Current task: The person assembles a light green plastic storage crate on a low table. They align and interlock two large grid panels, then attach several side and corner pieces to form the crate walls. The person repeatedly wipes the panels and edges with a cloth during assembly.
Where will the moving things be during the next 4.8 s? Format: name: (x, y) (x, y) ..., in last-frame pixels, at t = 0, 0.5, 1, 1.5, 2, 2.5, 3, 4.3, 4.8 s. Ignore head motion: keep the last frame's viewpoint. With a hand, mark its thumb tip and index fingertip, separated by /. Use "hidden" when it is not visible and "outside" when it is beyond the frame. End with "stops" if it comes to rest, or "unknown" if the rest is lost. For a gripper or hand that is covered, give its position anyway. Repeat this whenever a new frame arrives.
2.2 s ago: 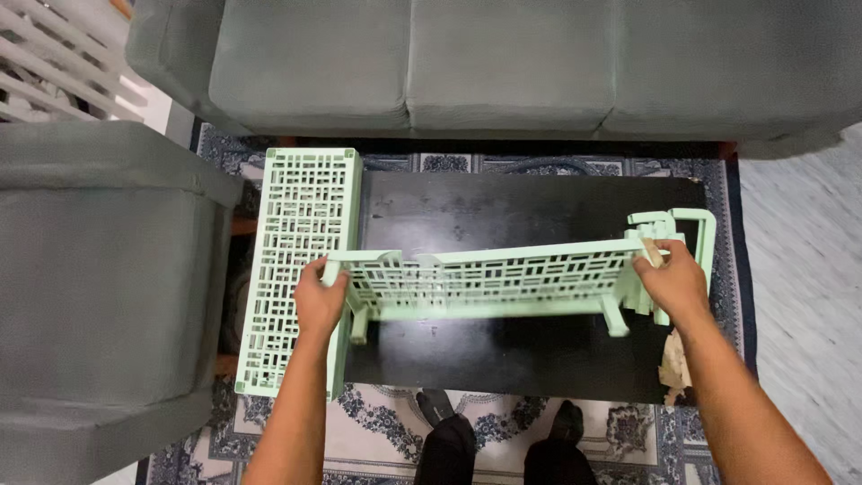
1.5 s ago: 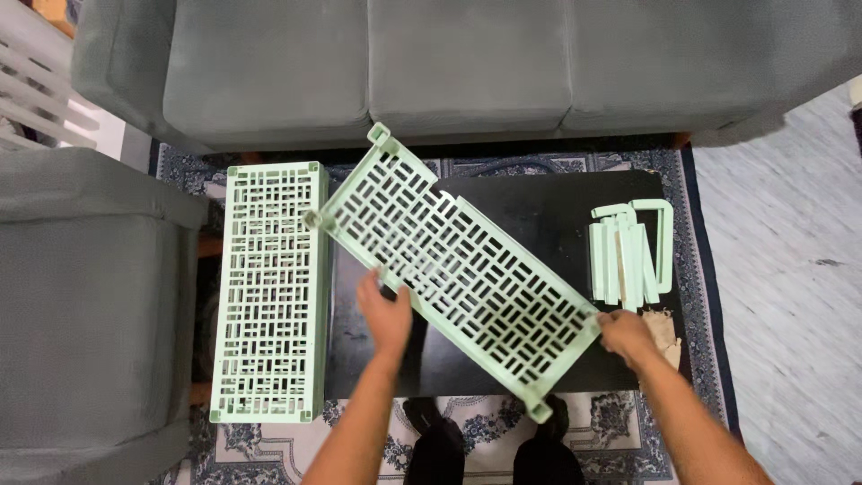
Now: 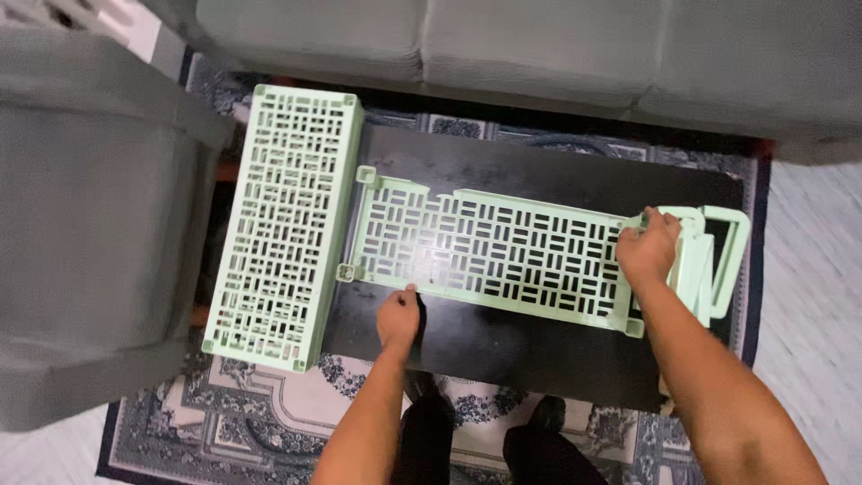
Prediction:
light green grid panel with a notched rim: (494, 253) (468, 254) (462, 256) (462, 258) (467, 259) (467, 254) (477, 244) (489, 256) (497, 254)
short green plastic leg: (347, 273) (336, 275) (335, 276) (334, 278) (333, 280) (337, 275) (321, 227) (575, 184) (572, 189)
left hand: (411, 290)/(405, 301) (356, 278)/(328, 269) (344, 277)/(329, 270) (343, 276)/(330, 267) (340, 275)/(335, 265) (342, 268)/(336, 263) (361, 267)/(342, 266) (375, 277)/(355, 274) (383, 278)/(352, 263)
right hand: (628, 227)/(648, 207) (374, 284)/(372, 265) (334, 284)/(349, 277) (334, 279)/(350, 276) (328, 291)/(336, 271) (330, 285)/(345, 270) (307, 238)/(328, 226) (570, 190)/(579, 173) (508, 190)/(510, 168)

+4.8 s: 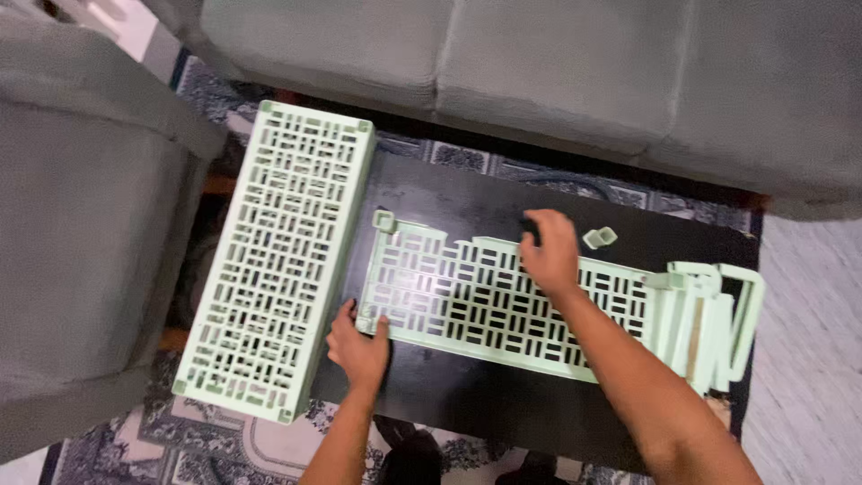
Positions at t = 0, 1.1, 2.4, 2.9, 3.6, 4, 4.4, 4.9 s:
light green grid panel with a notched rim: (512, 304) (513, 308) (514, 310) (517, 311) (495, 308) (495, 308) (499, 312) (484, 305)
short green plastic leg: (384, 221) (380, 222) (378, 219) (378, 223) (625, 250) stops
left hand: (383, 321)/(350, 303) (391, 254)/(368, 219) (392, 249)/(371, 220) (395, 247)/(372, 223) (395, 257)/(364, 227) (394, 259)/(360, 227) (447, 293)/(430, 266) (505, 348)/(497, 312)
right hand: (527, 236)/(530, 213) (368, 228)/(382, 216) (371, 228)/(380, 210) (373, 227)/(376, 204) (609, 250)/(642, 237) (611, 259)/(641, 239) (658, 332)/(666, 319) (620, 396)/(640, 375)

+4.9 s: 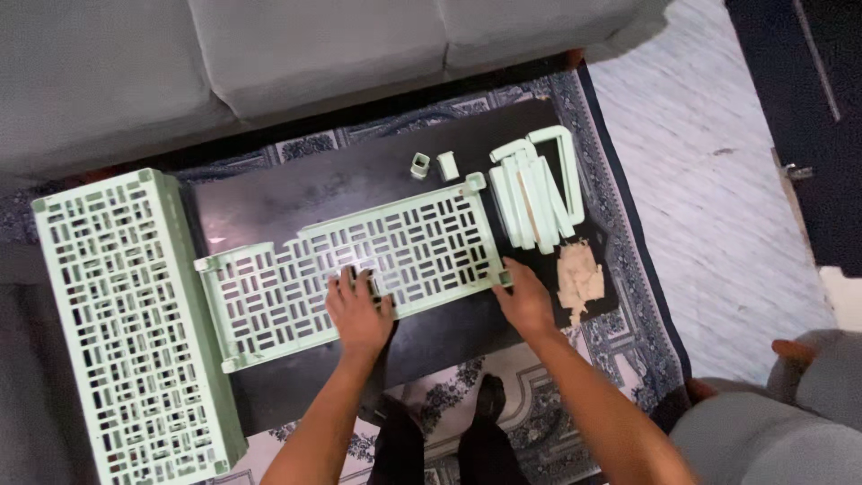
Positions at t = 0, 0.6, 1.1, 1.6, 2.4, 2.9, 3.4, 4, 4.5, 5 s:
light green grid panel with a notched rim: (357, 272) (348, 285) (353, 284) (360, 274) (376, 272) (376, 272) (376, 272) (377, 284) (374, 288) (371, 282)
short green plastic leg: (504, 279) (497, 284) (496, 290) (473, 289) (493, 160) (467, 157) stops
short green plastic leg with a brown patch: (475, 182) (475, 182) (475, 182) (475, 182) (475, 182) (475, 182) (485, 200) stops
left hand: (386, 299)/(365, 273) (483, 294)/(483, 260) (480, 298)/(484, 270) (489, 297)/(490, 261) (495, 299)/(492, 262) (501, 301)/(497, 264) (513, 315)/(493, 276) (500, 261)/(472, 219) stops
right hand: (495, 288)/(505, 263) (484, 287)/(499, 275) (488, 287)/(488, 264) (470, 290)/(469, 270) (483, 169)/(502, 152) (462, 164)/(476, 142) (476, 209)/(489, 199) (473, 211)/(485, 209) stops

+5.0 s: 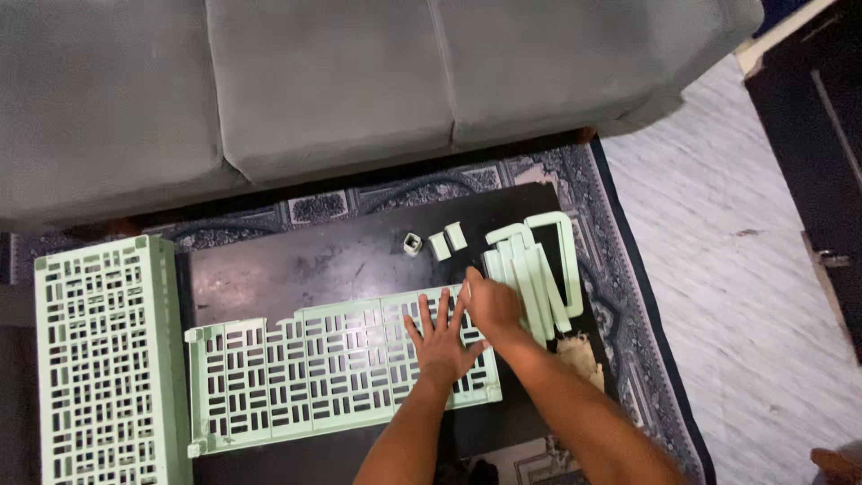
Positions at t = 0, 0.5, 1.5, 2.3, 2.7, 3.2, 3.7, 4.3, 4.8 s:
light green grid panel with a notched rim: (343, 369) (346, 376) (345, 371) (343, 375) (344, 372) (332, 384) stops
short green plastic leg with a brown patch: (467, 286) (468, 287) (469, 228) stops
tattered beige cloth: (578, 360) (578, 360) (578, 360) (578, 360) (578, 360) (576, 364) (474, 403) (470, 378) (460, 315)
left hand: (490, 349)/(460, 300) (490, 349)/(460, 301) (488, 347)/(459, 297) (392, 416)/(391, 384) (343, 458)/(341, 419) (335, 452)/(339, 423) (356, 441)/(349, 399) stops
right hand: (464, 287)/(473, 286) (465, 286)/(474, 283) (481, 246)/(482, 228) (481, 415)/(479, 390) (494, 409)/(482, 389) (576, 386)/(579, 369) (480, 398)/(481, 376) (470, 385)/(471, 375) (474, 317)/(474, 312)

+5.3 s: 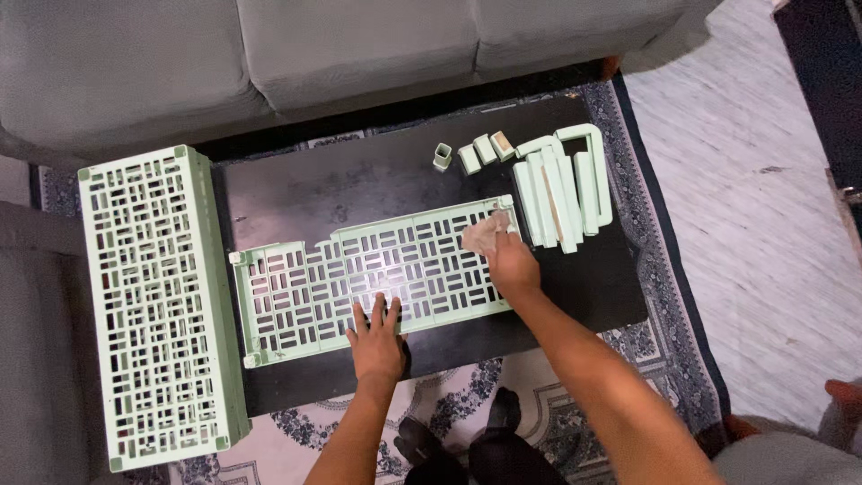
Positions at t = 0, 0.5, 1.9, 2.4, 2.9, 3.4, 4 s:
tattered beige cloth: (483, 234) (442, 216) (454, 251) (384, 257) (377, 229) (391, 241) (455, 226)
right hand: (490, 253)/(501, 241) (429, 232)/(440, 216) (471, 259)/(464, 248) (386, 245)/(401, 238) (390, 202)/(392, 197) (399, 235)/(408, 204) (474, 218)/(470, 210)

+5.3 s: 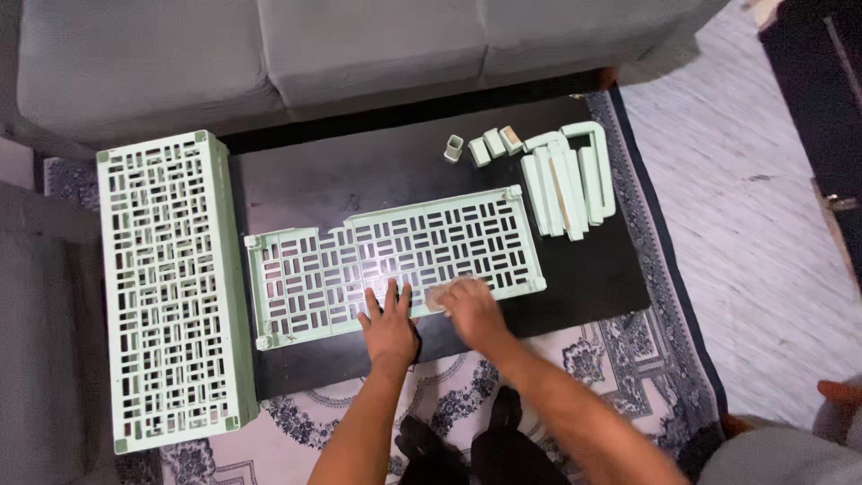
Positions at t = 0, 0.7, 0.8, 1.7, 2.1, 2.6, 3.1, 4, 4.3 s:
tattered beige cloth: (442, 295) (426, 285) (423, 293) (281, 317) (292, 322) (274, 265) (298, 247) (380, 222) (434, 207)
left hand: (413, 320)/(406, 284) (414, 317)/(401, 275) (415, 321)/(401, 277) (280, 319)/(277, 324) (289, 329)/(285, 325) (273, 278)/(267, 268) (293, 242)/(292, 242) (392, 232)/(397, 219) (443, 232)/(455, 218)
right hand: (455, 302)/(447, 295) (413, 312)/(408, 302) (429, 303)/(423, 286) (446, 296)/(447, 265) (447, 299)/(448, 267) (451, 297)/(453, 265) (451, 296)/(450, 265) stops

